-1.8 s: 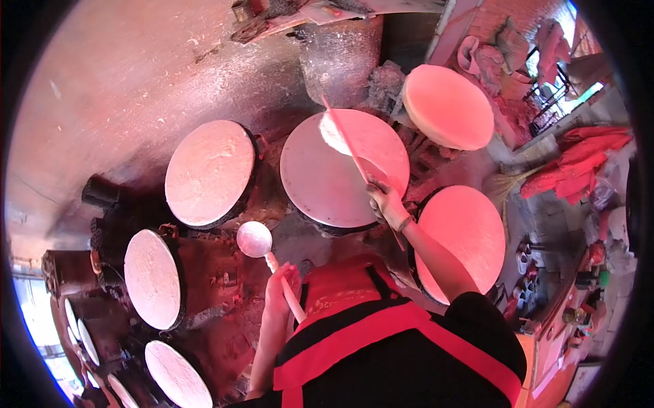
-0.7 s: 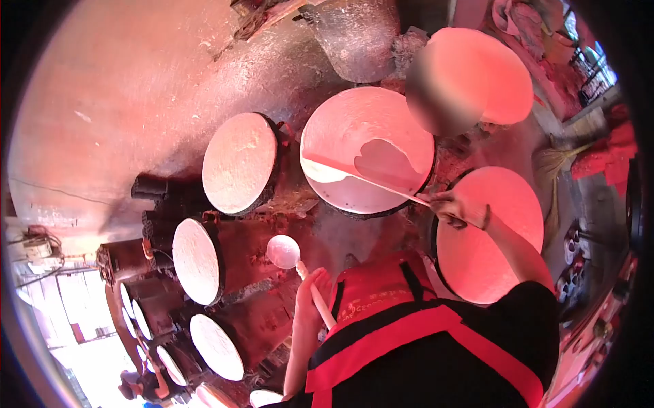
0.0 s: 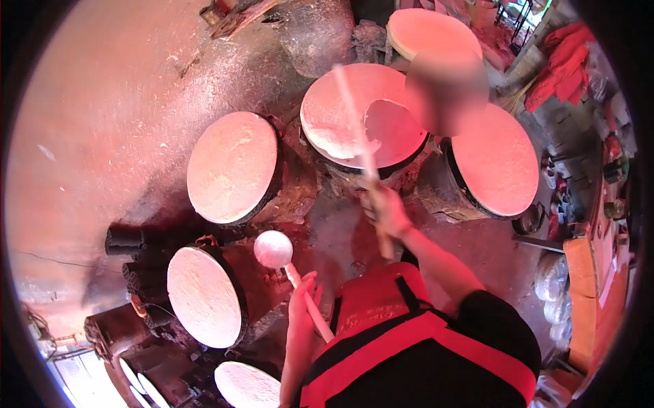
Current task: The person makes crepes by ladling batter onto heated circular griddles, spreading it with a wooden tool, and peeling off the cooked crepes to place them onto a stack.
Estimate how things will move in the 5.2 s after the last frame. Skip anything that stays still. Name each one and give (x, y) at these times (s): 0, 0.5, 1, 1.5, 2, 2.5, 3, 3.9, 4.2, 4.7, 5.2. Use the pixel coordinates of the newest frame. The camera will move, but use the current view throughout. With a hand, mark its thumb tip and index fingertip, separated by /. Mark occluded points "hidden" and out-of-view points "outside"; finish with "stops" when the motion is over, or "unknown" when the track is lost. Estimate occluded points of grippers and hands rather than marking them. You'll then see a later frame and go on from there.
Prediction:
metal ladle with pale handle: (292, 274) (278, 305) (306, 281) (338, 261) (367, 247) (359, 225) (354, 227) (351, 168) (354, 190) (331, 353) outside
long wooden spreader stick: (365, 158) (332, 175) (328, 171) (375, 162) (422, 117) (395, 143) (406, 141) (406, 168) (395, 181) (284, 255) outside
left hand: (308, 282)/(309, 273) (292, 311)/(295, 301) (322, 288)/(325, 277) (354, 267)/(355, 258) (384, 249)/(383, 245) (371, 234)/(372, 236) (360, 237)/(362, 240) (351, 163)/(357, 166) (354, 192)/(363, 192) (333, 347)/(337, 352) outside
right hand: (376, 183)/(362, 185) (331, 190)/(329, 184) (331, 187)/(329, 180) (389, 184)/(382, 180) (427, 129)/(425, 119) (399, 157)/(395, 147) (409, 149)/(404, 148) (416, 183)/(411, 177) (426, 207)/(419, 194) (366, 265)/(347, 251) (286, 405)/(286, 396)

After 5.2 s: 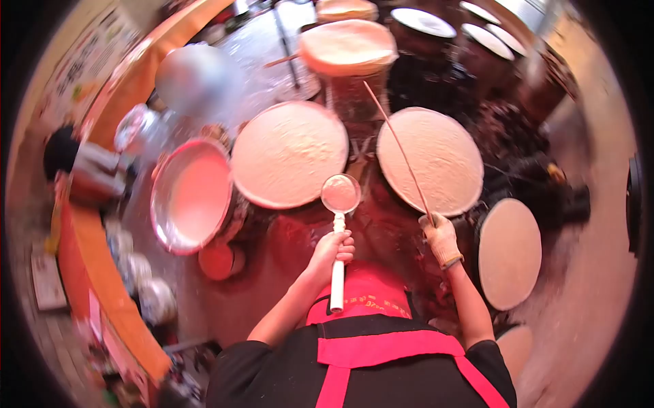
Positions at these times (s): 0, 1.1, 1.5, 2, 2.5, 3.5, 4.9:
metal ladle with pale handle: (339, 224) (194, 248) (204, 238) (225, 227) (221, 202) (179, 224) (133, 186)
long wooden spreader stick: (407, 165) (292, 86) (281, 69) (329, 9) (292, 24) (193, 187) (172, 174)
large round cooked crepe: (289, 154) (289, 154) (292, 157) (308, 123) (345, 45) stops
left hand: (348, 231)/(344, 234) (196, 251)/(199, 248) (208, 241)/(211, 237) (228, 228)/(232, 225) (222, 206)/(226, 202) (179, 222)/(177, 217) (134, 187)/(136, 192)
right hand: (424, 218)/(425, 225) (311, 107)/(315, 107) (301, 100)/(303, 101) (329, 46)/(330, 47) outside (212, 204)/(208, 192) (196, 219)/(192, 199)

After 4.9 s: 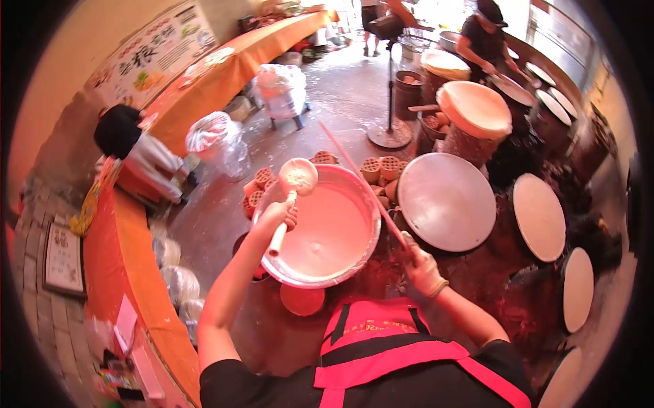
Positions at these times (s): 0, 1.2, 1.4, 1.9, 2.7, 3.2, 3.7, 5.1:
metal ladle with pale handle: (291, 199) (477, 136) (429, 211) (369, 251) (370, 259) (406, 275) (408, 282) (324, 307)
long wooden spreader stick: (375, 199) (483, 203) (492, 232) (467, 211) (468, 204) (474, 205) (475, 203) (401, 211)
left hand: (293, 200)/(295, 207) (486, 151)/(484, 158) (435, 225)/(431, 227) (382, 259)/(380, 261) (387, 266)/(385, 263) (425, 279)/(415, 273) (427, 283)/(412, 278) (344, 321)/(336, 310)
right hand: (406, 255)/(407, 233) (485, 216)/(484, 209) (483, 247)/(487, 242) (470, 222)/(471, 214) (473, 216)/(470, 211) (485, 211)/(477, 208) (491, 211)/(482, 207) (400, 224)/(393, 225)

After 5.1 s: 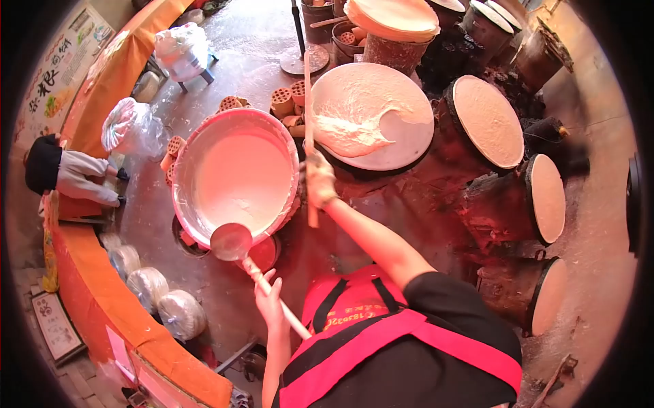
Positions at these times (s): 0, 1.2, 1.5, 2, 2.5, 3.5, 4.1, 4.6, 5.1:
metal ladle with pale handle: (253, 271) (301, 248) (334, 231) (372, 207) (370, 180) (377, 186) (479, 151) (498, 139) (462, 108)
long wooden spreader stick: (310, 138) (410, 162) (434, 150) (434, 154) (421, 145) (443, 146) (469, 137) (488, 91) (523, 8)
large round cooked crepe: (487, 120) (487, 120) (487, 120) (487, 120) (487, 120) (487, 120) (487, 120) (499, 112) (479, 21)
left hand: (279, 281)/(269, 271) (325, 258)/(317, 249) (358, 237)/(352, 232) (380, 218)/(381, 217) (379, 189)/(376, 193) (384, 206)/(380, 204) (479, 160)/(483, 160) (502, 149)/(502, 150) (467, 116)/(467, 118)
right hand: (311, 153)/(305, 156) (415, 171)/(405, 173) (453, 168)/(442, 163) (434, 164)/(431, 155) (444, 182)/(439, 170) (448, 196)/(461, 175) (493, 158)/(494, 142) (520, 118)/(520, 119) outside

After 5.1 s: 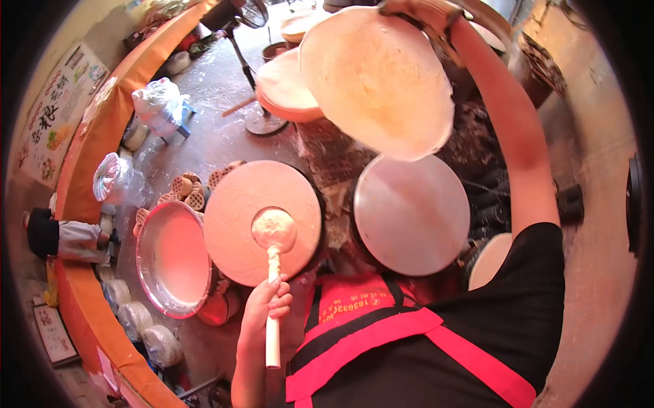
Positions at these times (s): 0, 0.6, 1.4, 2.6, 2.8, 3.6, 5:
metal ladle with pale handle: (274, 267) (212, 187) (450, 222) (345, 281) (330, 288) (358, 280) (351, 314)
long wooden spreader stick: (439, 36) (363, 58) (488, 227) (444, 229) (431, 218) (459, 257) (452, 275)
large round cooked crepe: (376, 84) (311, 80) stops
left hand: (275, 279)/(283, 276) (214, 197)/(220, 197) (439, 238)/(435, 228) (356, 299)/(350, 305) (341, 303)/(336, 308) (363, 291)/(362, 296) (364, 326)/(362, 319)
right hand: (387, 8)/(386, 10) (355, 77)/(361, 80) (499, 283)/(501, 263) (437, 242)/(440, 232) (429, 229)/(428, 219) (462, 267)/(457, 256) (470, 298)/(462, 286)

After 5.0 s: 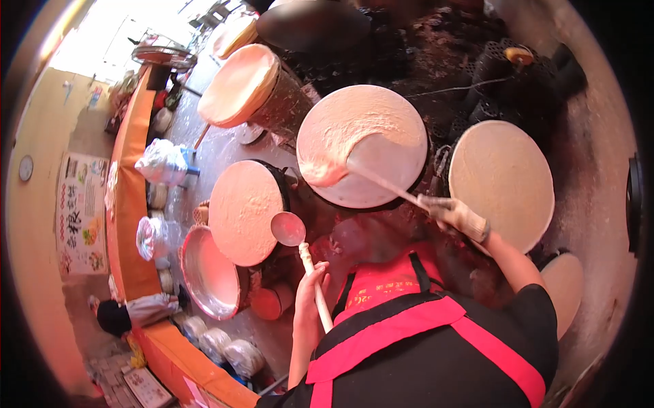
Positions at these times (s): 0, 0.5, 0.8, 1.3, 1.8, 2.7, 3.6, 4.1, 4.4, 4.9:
metal ladle with pale handle: (306, 260) (276, 264) (261, 285) (267, 292) (293, 278) (318, 260) (311, 259) (327, 207) (293, 222) (286, 274)
long wooden spreader stick: (399, 192) (368, 235) (299, 206) (348, 231) (382, 222) (417, 167) (394, 196) (365, 222) (395, 211) (424, 194)
left hand: (321, 269)/(322, 264) (287, 276)/(291, 270) (270, 299)/(271, 286) (276, 304)/(279, 295) (303, 292)/(307, 283) (334, 276)/(336, 269) (315, 270)/(316, 271) (341, 211)/(338, 212) (298, 227)/(302, 227) (291, 281)/(295, 278)
right hand: (432, 211)/(423, 200) (394, 280)/(397, 264) (302, 224)/(299, 220) (348, 253)/(357, 240) (387, 245)/(390, 232) (414, 191)/(417, 177) (395, 210)/(397, 199) (370, 251)/(373, 238) (394, 236)/(397, 223) (402, 215)/(408, 206)

